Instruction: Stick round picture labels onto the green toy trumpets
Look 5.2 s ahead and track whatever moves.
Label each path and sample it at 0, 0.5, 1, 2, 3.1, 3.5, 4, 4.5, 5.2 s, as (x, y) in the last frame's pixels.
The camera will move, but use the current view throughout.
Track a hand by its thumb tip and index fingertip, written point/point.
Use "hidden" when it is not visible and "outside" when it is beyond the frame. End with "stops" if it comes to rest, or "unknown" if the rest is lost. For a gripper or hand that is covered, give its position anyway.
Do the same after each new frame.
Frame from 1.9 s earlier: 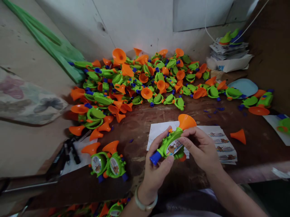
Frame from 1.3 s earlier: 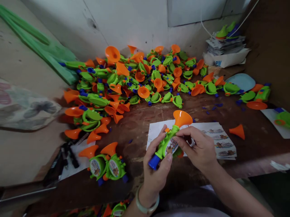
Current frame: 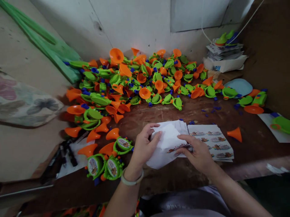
green toy trumpet with orange bell: hidden hidden hidden hidden (148, 104) (159, 117) (173, 139) (176, 143) (174, 140)
nearly empty white sticker sheet: (165, 145) (167, 144) (164, 154) (168, 149) (161, 128) stops
oval picture label: (179, 153) (180, 156) (181, 159) (183, 152) hidden hidden (188, 150) (182, 146) (179, 144)
oval picture label: (174, 149) (182, 140) (190, 130) (198, 145) (207, 130) (211, 123) (200, 113) stops
left hand: (162, 132)/(160, 128) (159, 135)/(157, 132) (155, 132)/(151, 129) (160, 128)/(156, 127) (146, 101)/(147, 102) (162, 123)/(157, 116) (176, 152)/(161, 128) (185, 158)/(168, 132) (178, 147)/(166, 132)
right hand: (178, 146)/(174, 139) (185, 154)/(177, 159) (188, 154)/(192, 139) (194, 153)/(185, 152) (201, 152)/(214, 138) (206, 151)/(218, 127) (196, 134)/(204, 115) (192, 134)/(208, 118) (188, 135)/(208, 120)

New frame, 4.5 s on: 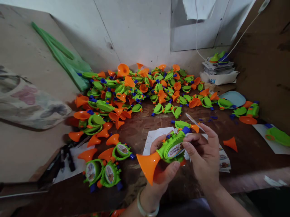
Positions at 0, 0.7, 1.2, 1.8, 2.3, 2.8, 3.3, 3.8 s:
green toy trumpet with orange bell: (171, 148) (170, 146) (170, 146) (177, 139) (166, 143) (168, 145) (166, 146) (165, 150)
oval picture label: (194, 122) (193, 122) (194, 122) (199, 124) (172, 146) (170, 149) stops
left hand: (178, 162)/(165, 138) (173, 152)/(163, 138) (171, 154)/(162, 140) (180, 157)/(169, 135) (166, 158)/(160, 133) (168, 159)/(163, 136) (167, 154)/(163, 139) (166, 158)/(160, 143)
right hand: (185, 140)/(198, 125) (182, 141)/(198, 127) (182, 139)/(198, 128) (180, 149)/(200, 131) (176, 141)/(177, 140) (172, 144)/(172, 144) (172, 143)/(170, 144) (178, 137)/(185, 121)

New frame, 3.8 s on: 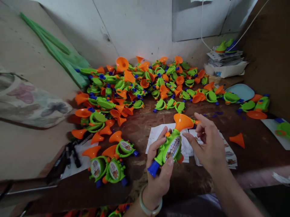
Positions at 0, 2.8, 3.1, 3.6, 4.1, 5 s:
sheet of oval picture stickers: (225, 149) (209, 146) (213, 150) (191, 158) (183, 152) (163, 171)
left hand: (171, 157)/(164, 142) (171, 156)/(169, 144) (181, 146)/(179, 140) (174, 152)/(171, 143) (171, 161)/(170, 151) (151, 147)/(160, 151)
right hand: (183, 135)/(190, 117) (215, 158)/(205, 157) (228, 158)/(213, 158) (210, 162)/(206, 143) (204, 155)/(194, 151) (176, 199)/(163, 210)

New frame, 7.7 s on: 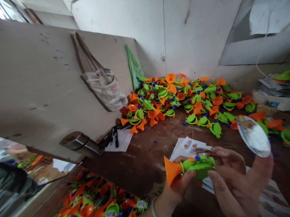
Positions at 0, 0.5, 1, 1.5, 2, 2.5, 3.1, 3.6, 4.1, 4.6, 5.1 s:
green toy trumpet with orange bell: (198, 167) (187, 155) (187, 157) (188, 156) (188, 157) (187, 158) (187, 159) (209, 151) (195, 161) stops
oval picture label: (203, 151) (198, 160) (191, 160) (191, 159) (192, 161) (191, 162) (190, 160) hidden hidden hidden hidden
oval picture label: (254, 136) (222, 131) (220, 133) (222, 134) (227, 135) (229, 130) (233, 124) (251, 144) (203, 164) (200, 163) (197, 165)
left hand: (195, 173)/(194, 166) (184, 164)/(177, 144) (190, 170)/(178, 150) (191, 168)/(178, 151) (189, 165)/(180, 153) (190, 171)/(182, 156) (186, 167)/(177, 154) (199, 172)/(189, 152) (196, 174)/(186, 150) (197, 172)/(187, 152) (194, 170)/(187, 155)
right hand: (207, 169)/(252, 146) (204, 154)/(229, 137) (197, 157)/(225, 140) (198, 157)/(230, 142) (198, 158)/(209, 151) unknown

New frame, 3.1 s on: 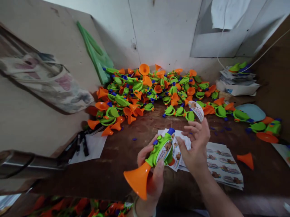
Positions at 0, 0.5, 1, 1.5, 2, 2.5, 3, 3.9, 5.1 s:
green toy trumpet with orange bell: (160, 152) (180, 140) (168, 152) (166, 151) (166, 153) (130, 153) (115, 164) stops
sheet of oval picture stickers: (174, 149) (174, 149) (174, 149) (174, 149) (174, 149) (174, 149) (166, 151) (158, 147) (174, 144)
oval picture label: (196, 111) (210, 126) (174, 153) (171, 154) (169, 155) (136, 149) (114, 163) stops
left hand: (161, 159)/(151, 149) (173, 160)/(165, 143) (169, 163)/(161, 143) (170, 162)/(161, 144) (167, 160)/(161, 147) (136, 159)/(134, 148) (161, 166)/(154, 145) (164, 149)/(163, 146) (168, 141)/(158, 133)
right hand: (177, 137)/(199, 120) (178, 149)/(187, 136) (179, 144)/(182, 145) (176, 145)/(179, 148) (173, 146)/(176, 148) (182, 138)/(188, 126) (180, 145)/(180, 135) (176, 155)/(172, 156) (191, 131)/(198, 118)

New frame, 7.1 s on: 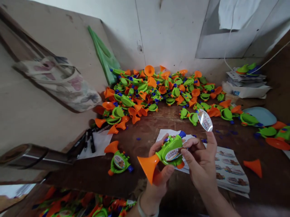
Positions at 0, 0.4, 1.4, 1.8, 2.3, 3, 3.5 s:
oval picture label: (205, 120) (205, 119) (207, 118) (206, 116) (188, 131) (171, 153) (170, 153)
left hand: (170, 167)/(159, 143) (171, 164)/(161, 144) (169, 158)/(162, 147) (168, 157)/(158, 142) (182, 165)/(170, 141) (171, 162)/(164, 140) (169, 159)/(164, 144)
right hand: (182, 148)/(206, 130) (182, 147)/(205, 130) (181, 145)/(204, 127) (180, 142)/(202, 123) (175, 164)/(182, 146) (176, 147)/(181, 150) (177, 147)/(178, 150)

